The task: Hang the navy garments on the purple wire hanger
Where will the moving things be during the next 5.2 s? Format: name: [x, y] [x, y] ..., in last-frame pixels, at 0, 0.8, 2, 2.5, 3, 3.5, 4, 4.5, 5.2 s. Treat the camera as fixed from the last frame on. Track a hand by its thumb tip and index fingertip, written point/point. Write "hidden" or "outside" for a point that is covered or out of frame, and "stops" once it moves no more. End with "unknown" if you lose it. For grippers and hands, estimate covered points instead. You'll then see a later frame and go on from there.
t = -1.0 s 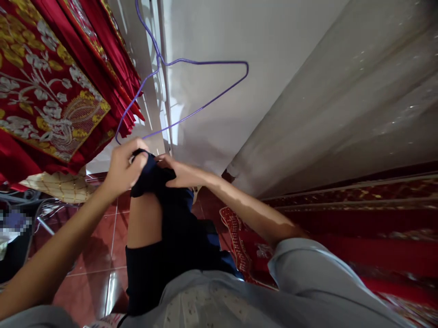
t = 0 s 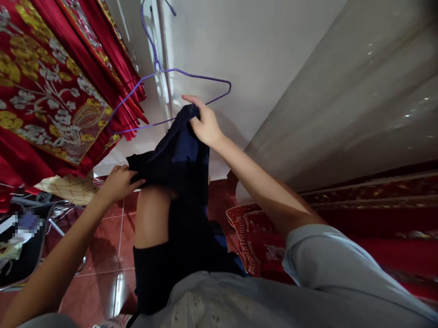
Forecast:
navy zippered dress: [182, 173] [184, 169] [192, 151] [192, 138] [178, 185] [153, 213] [149, 215] [181, 153] [180, 148]
purple wire hanger: [163, 87] hidden [159, 77] [154, 60] [103, 128] [110, 151] [112, 159] [211, 27] [204, 6]
right hand: [188, 116]/[181, 107] [206, 120]/[220, 128] unknown

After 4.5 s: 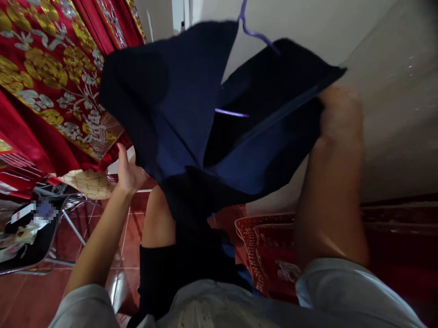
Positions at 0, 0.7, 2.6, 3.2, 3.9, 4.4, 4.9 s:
navy zippered dress: [198, 155] [198, 150] [182, 163] [182, 163] [191, 165] [194, 170] [187, 171]
purple wire hanger: [243, 36] [235, 20] [198, 80] stops
left hand: [155, 148]/[164, 145] [160, 176]/[157, 173] unknown
right hand: [296, 83]/[296, 82] [314, 56]/[307, 82] [186, 194]/[189, 199] [187, 194]/[188, 204] [201, 87]/[195, 119] [193, 116]/[196, 135] [196, 184]/[197, 194]

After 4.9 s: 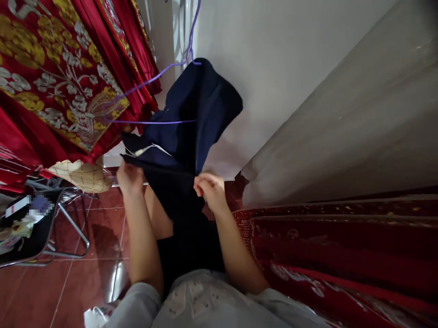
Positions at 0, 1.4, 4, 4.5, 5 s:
navy zippered dress: [185, 164] [191, 173] [223, 123] [162, 210] [173, 185]
purple wire hanger: [181, 77] [181, 77] outside [133, 152] [150, 69]
left hand: [122, 153]/[127, 150] [155, 184]/[172, 179] [152, 62]/[164, 43] [128, 147]/[146, 162] unknown
right hand: [194, 177]/[195, 187] [190, 115]/[191, 107] [377, 55]/[320, 85] [205, 128]/[198, 119] [225, 107]/[214, 116]

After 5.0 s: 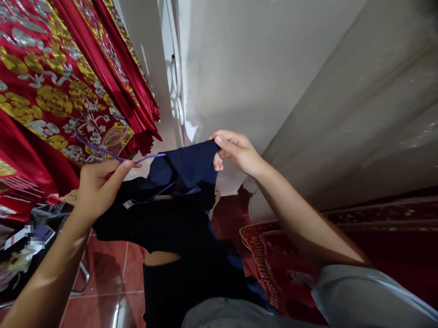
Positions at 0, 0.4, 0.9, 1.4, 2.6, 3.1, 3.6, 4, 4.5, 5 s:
navy zippered dress: [179, 205] [179, 165] [192, 178] [187, 168] [189, 171] [189, 172] [189, 168] [190, 177] [185, 180] [181, 171]
purple wire hanger: [156, 105] [164, 59] [181, 97] [179, 110] stops
right hand: [217, 137]/[210, 142] [270, 60]/[254, 92] [287, 99]/[270, 120] [200, 193]/[202, 193] [194, 203]/[192, 202] [194, 191]/[190, 193] [188, 118]/[182, 118] [191, 127]/[188, 125] [187, 143]/[189, 149] [185, 176]/[187, 179]

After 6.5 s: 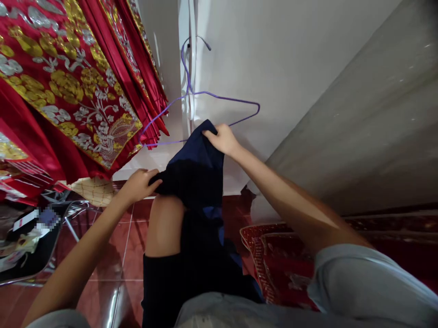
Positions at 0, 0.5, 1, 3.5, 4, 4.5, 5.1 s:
navy zippered dress: [197, 182] [205, 184] [198, 187] [194, 180] [194, 170] [189, 163] [200, 162]
purple wire hanger: [192, 103] [192, 103] [201, 106] [216, 97] [199, 89] stops
left hand: [160, 178]/[158, 178] [160, 176]/[158, 182] [162, 125]/[167, 120] [157, 163]/[172, 164] [169, 173]/[163, 168] [174, 189]/[168, 184] [203, 200]/[204, 193]
right hand: [204, 130]/[214, 135] [229, 130]/[243, 135] [214, 142]/[219, 153] [227, 150]/[248, 109] [227, 146]/[232, 95] [196, 183]/[201, 197] [208, 189]/[208, 199]

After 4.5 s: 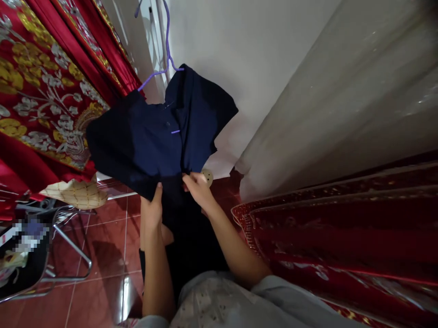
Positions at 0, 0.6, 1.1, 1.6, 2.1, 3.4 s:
navy zippered dress: [171, 155] [181, 152] [180, 156] [179, 154] [174, 154] [183, 166]
left hand: [159, 183]/[154, 179] [189, 191]/[190, 183] [186, 190]/[191, 188] [187, 190]/[191, 187] [183, 191]/[186, 193] [132, 160]/[137, 167]
right hand: [181, 174]/[188, 188] [192, 179]/[194, 189] [190, 185]/[192, 183] [194, 179]/[192, 182] [194, 92]/[192, 101] [190, 172]/[192, 174]

